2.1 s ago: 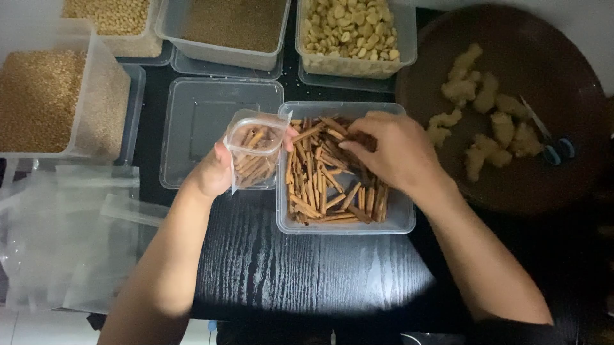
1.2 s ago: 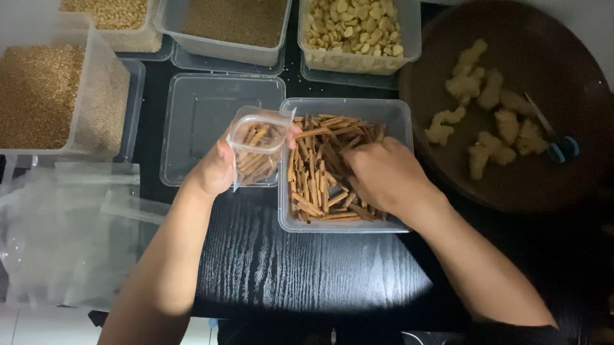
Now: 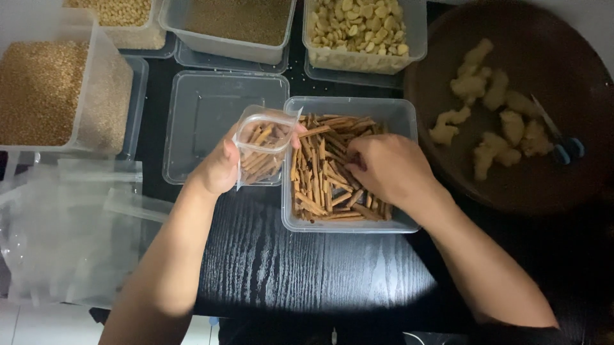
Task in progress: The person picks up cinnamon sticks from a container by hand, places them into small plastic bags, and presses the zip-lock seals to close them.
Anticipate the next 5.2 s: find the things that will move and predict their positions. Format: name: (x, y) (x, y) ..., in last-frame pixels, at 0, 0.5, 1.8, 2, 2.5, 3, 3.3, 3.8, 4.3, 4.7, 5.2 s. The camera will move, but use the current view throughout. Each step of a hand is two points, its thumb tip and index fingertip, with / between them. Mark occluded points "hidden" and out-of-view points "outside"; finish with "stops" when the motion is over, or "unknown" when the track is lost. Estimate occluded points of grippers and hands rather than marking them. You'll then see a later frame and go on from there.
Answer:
small clear zip-lock bag of cinnamon sticks: (263, 146) (263, 146) (255, 155) (255, 155) (249, 164) (248, 165) (254, 155) (261, 150) stops
cinnamon stick: hidden hidden (301, 127) (262, 124) hidden hidden hidden hidden hidden hidden hidden
left hand: (225, 143)/(297, 118) (230, 146)/(298, 123) (220, 149)/(292, 137) (223, 151)/(291, 131) (222, 151)/(289, 135) (228, 149)/(289, 135) (225, 149)/(290, 131) (221, 141)/(293, 123) (212, 134)/(292, 133) (215, 140)/(293, 131) (216, 148)/(292, 129)
right hand: (351, 165)/(353, 159) (359, 139)/(362, 127) (317, 123)/(315, 112) (287, 107)/(285, 110) (254, 141)/(227, 133) (240, 152)/(226, 148) (277, 117)/(258, 115) (359, 183)/(383, 180) (355, 146)/(355, 137) (376, 195)/(360, 182) (362, 148)/(361, 129)

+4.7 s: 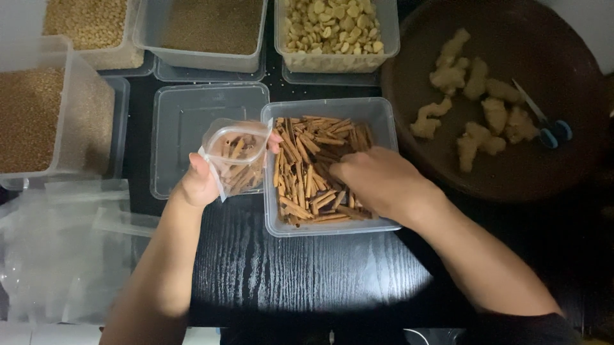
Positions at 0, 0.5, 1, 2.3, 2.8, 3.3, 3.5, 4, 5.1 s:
left hand: (184, 153)/(265, 137) (187, 161)/(268, 135) (189, 156)/(268, 130) (194, 154)/(266, 124) (199, 155)/(264, 126) (191, 165)/(269, 133) (193, 162)/(271, 131) (195, 162)/(273, 131) (196, 159)/(267, 128)
right hand: (360, 194)/(344, 182) (341, 148)/(338, 129) (329, 195)/(337, 188) (338, 161)/(339, 152) (344, 133)/(337, 117) (343, 138)/(345, 127) (335, 150)/(345, 148) (325, 156)/(326, 137) (337, 165)/(344, 162)

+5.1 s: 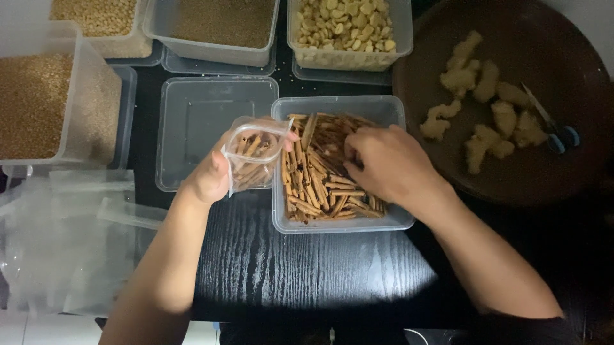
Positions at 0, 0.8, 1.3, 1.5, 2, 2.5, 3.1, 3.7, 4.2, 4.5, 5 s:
small clear zip-lock bag of cinnamon sticks: (254, 154) (246, 160) (239, 165) (238, 167) (227, 175) (246, 169) (244, 153) (253, 152) stops
cinnamon stick: hidden (317, 132) (244, 138) hidden hidden hidden hidden hidden hidden hidden hidden
left hand: (212, 152)/(282, 123) (209, 161)/(283, 140) (206, 160)/(285, 131) (211, 159)/(279, 142) (210, 159)/(279, 145) (227, 156)/(280, 151) (206, 149)/(280, 135) (210, 152)/(287, 137) (212, 145)/(283, 119) (213, 152)/(282, 129) (214, 153)/(286, 128)
right hand: (348, 163)/(355, 161) (337, 136)/(329, 123) (266, 125)/(251, 124) (246, 136)/(227, 125) (232, 175)/(233, 169) (233, 163)/(207, 146) (325, 212)/(298, 200) (338, 199)/(307, 188) (341, 198)/(330, 196) (340, 196)/(328, 192) (328, 177)/(315, 170)

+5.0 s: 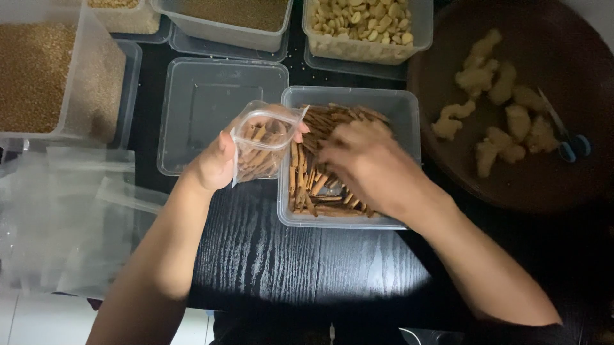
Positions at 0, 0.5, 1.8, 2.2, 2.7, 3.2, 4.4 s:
right hand: (336, 171)/(323, 163) (318, 178)/(314, 172) (330, 177)/(312, 170) (328, 172)/(313, 163) (333, 167)/(327, 169) (333, 165)/(323, 167) (344, 149)/(335, 141)

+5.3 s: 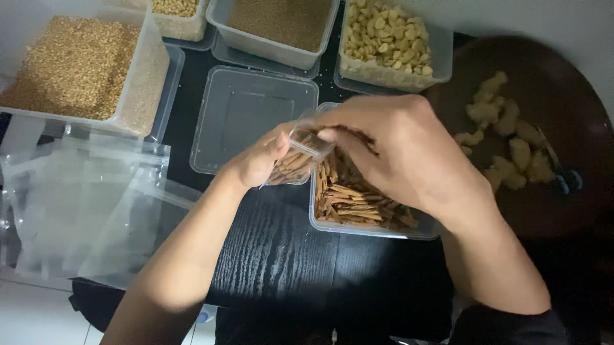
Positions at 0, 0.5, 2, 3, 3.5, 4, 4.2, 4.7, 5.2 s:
small clear zip-lock bag of cinnamon sticks: (300, 155) (295, 163) (314, 150) stops
left hand: (285, 140)/(338, 133) (288, 145)/(329, 154) (283, 143)/(340, 134) (272, 142)/(333, 137) (277, 143)/(337, 137) (279, 145)/(338, 137) stops
right hand: (328, 134)/(298, 118) (304, 146)/(274, 136) (372, 158)/(371, 145) (355, 195)/(338, 189) (363, 170)/(360, 169) (350, 194)/(353, 186) (360, 186)/(360, 172) (367, 161)/(361, 159) (353, 203)/(356, 190)

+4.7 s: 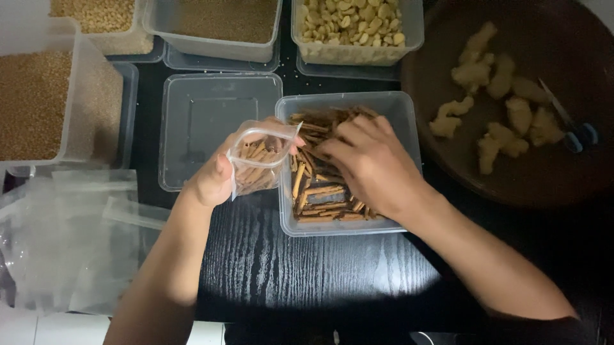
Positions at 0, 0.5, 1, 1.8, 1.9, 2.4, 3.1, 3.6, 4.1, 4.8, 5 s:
small clear zip-lock bag of cinnamon sticks: (260, 158) (260, 158) (261, 158) (259, 158) (257, 159) (246, 164) (235, 180) (244, 176) (254, 160) (258, 159) (260, 158)
thin cinnamon stick: hidden hidden hidden (323, 162) (319, 160) (275, 137) hidden hidden hidden hidden hidden
right hand: (333, 155)/(326, 154) (328, 200)/(329, 186) (338, 210)/(333, 204) (332, 169)/(328, 165) (338, 173)/(325, 166) (299, 134)/(284, 123) (216, 184)/(213, 160) (221, 164)/(203, 158) (342, 188)/(334, 134) (372, 171)/(372, 153) (349, 213)/(352, 179)

